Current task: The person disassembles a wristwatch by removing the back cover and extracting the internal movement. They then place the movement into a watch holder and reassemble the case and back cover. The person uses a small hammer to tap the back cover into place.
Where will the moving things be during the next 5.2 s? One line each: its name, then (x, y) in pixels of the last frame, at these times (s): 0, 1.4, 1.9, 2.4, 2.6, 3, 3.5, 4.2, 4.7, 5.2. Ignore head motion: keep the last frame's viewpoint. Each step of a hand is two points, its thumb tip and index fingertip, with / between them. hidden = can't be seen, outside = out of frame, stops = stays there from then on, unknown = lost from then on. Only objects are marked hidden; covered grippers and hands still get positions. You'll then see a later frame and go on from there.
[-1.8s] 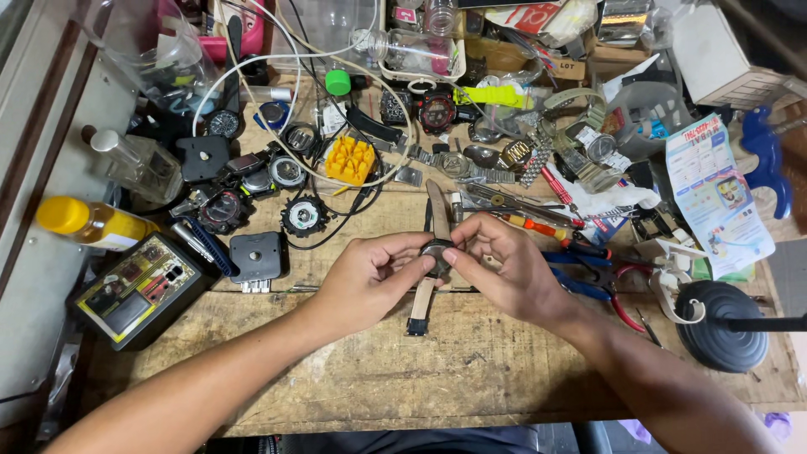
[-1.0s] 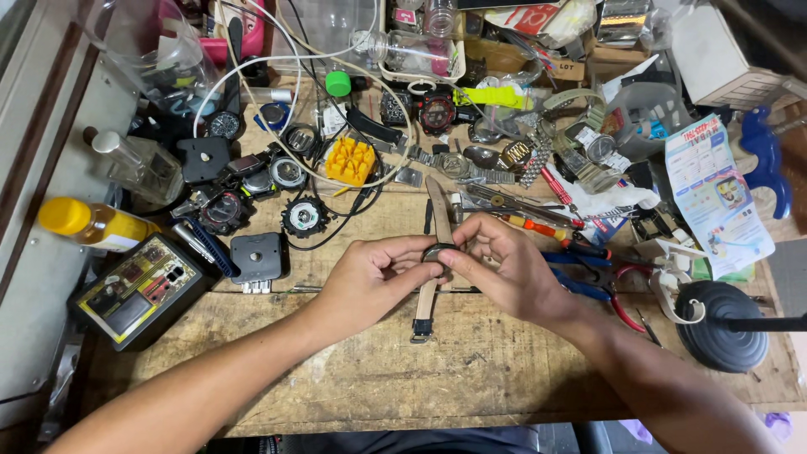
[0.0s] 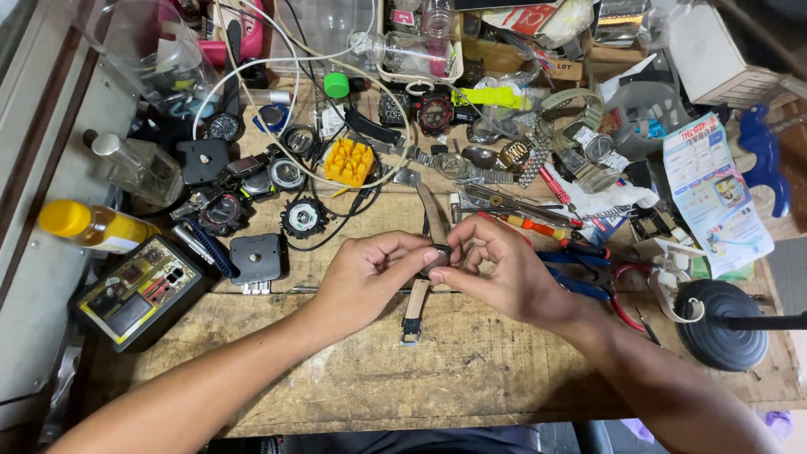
left hand: (425, 254)/(440, 249) (418, 267)/(433, 241) (419, 263)/(435, 244) (420, 260)/(437, 245) (423, 264)/(440, 239) (422, 265)/(439, 242) (427, 261)/(445, 253) (423, 264)/(441, 252) (420, 267)/(439, 258) (433, 267)/(443, 266)
right hand: (440, 276)/(446, 248) (454, 266)/(449, 252) (446, 272)/(447, 252) (452, 267)/(447, 252) (453, 268)/(448, 248) (449, 271)/(446, 248) (440, 284)/(448, 258) (446, 277)/(450, 253) (437, 288)/(447, 263) (446, 282)/(445, 262)

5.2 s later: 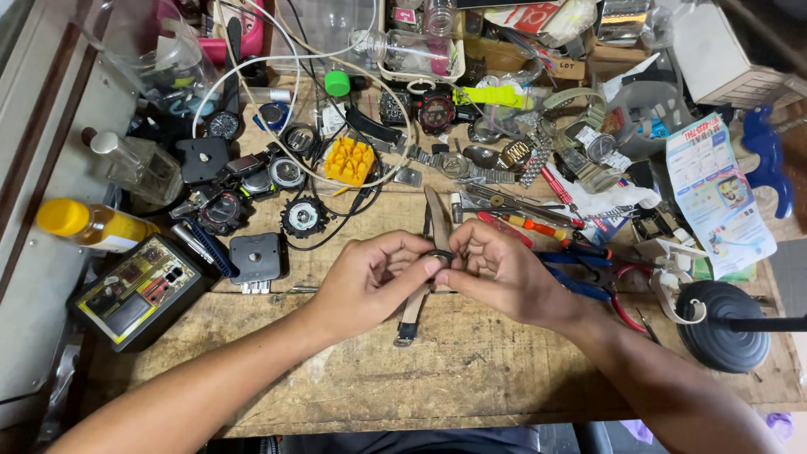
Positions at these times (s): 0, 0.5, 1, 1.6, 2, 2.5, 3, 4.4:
black wristwatch with leather strap: (438, 259) (440, 262) (440, 262) (445, 265) (439, 262) (442, 261) (439, 261) (419, 255)
left hand: (433, 266)/(443, 265) (435, 278)/(444, 265) (431, 267)/(429, 270) (435, 267)/(436, 271) (428, 268)/(440, 256) (434, 266)/(431, 263) (427, 261)/(432, 257) (422, 254)/(427, 245)
right hand: (446, 281)/(446, 261) (442, 286)/(450, 261) (447, 285)/(447, 265) (440, 288)/(446, 264) (454, 278)/(452, 258) (449, 279)/(446, 262) (444, 280)/(446, 260) (460, 253)/(453, 244)

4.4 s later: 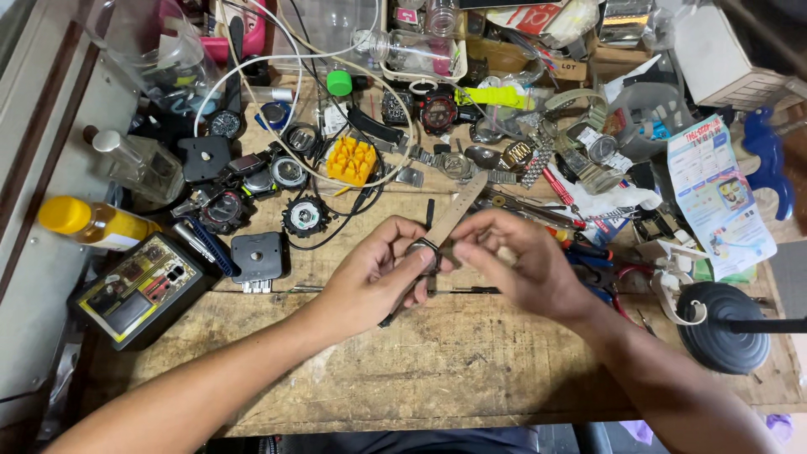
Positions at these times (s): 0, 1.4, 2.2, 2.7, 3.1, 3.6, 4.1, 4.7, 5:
black wristwatch with leather strap: (424, 255) (419, 245) (421, 242) (419, 242) (413, 241) (415, 240) (420, 233) stops
metal case opener wrench with brass knob: (501, 201) (444, 244) (442, 244) (441, 246) (437, 245) (442, 244) (451, 243) stops
left hand: (426, 254)/(431, 245) (399, 262)/(432, 221) (399, 261)/(427, 222) (417, 259)/(423, 222) (424, 261)/(426, 222) (413, 264)/(424, 218) (402, 258)/(426, 215) (403, 257)/(423, 216) (398, 257)/(417, 211)
right hand: (464, 254)/(457, 244) (470, 246)/(457, 263) (459, 246)/(458, 269) (459, 250)/(457, 268) (454, 251)/(453, 266) (457, 251)/(452, 268) (465, 245)/(465, 258) stops

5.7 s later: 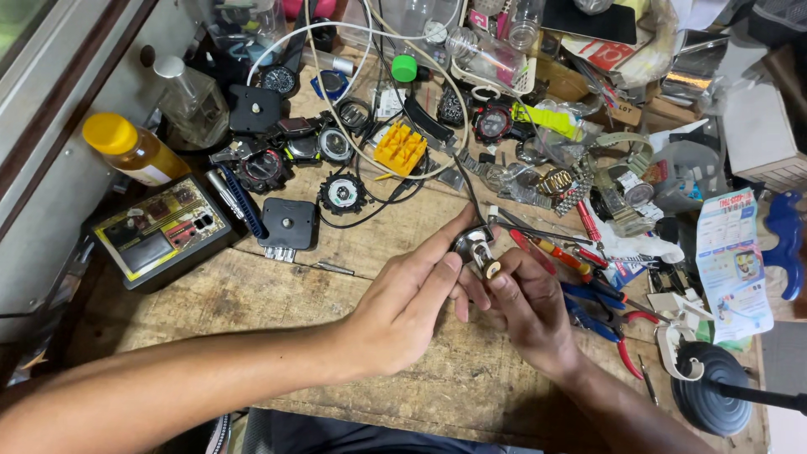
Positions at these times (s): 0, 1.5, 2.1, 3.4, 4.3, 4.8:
black wristwatch with leather strap: (472, 245) (490, 241) (491, 262) stops
metal case opener wrench with brass knob: (489, 267) (545, 267) (545, 267) hidden hidden hidden
left hand: (458, 263)/(477, 203) (467, 258)/(508, 203) (471, 271)/(517, 225) (478, 264)/(481, 247) (483, 289)/(493, 249) (480, 281)/(489, 242)
right hand: (495, 281)/(492, 291) (505, 262)/(522, 220) (487, 277)/(500, 239) (502, 275)/(512, 263) (507, 278)/(514, 263) (508, 271)/(502, 266)

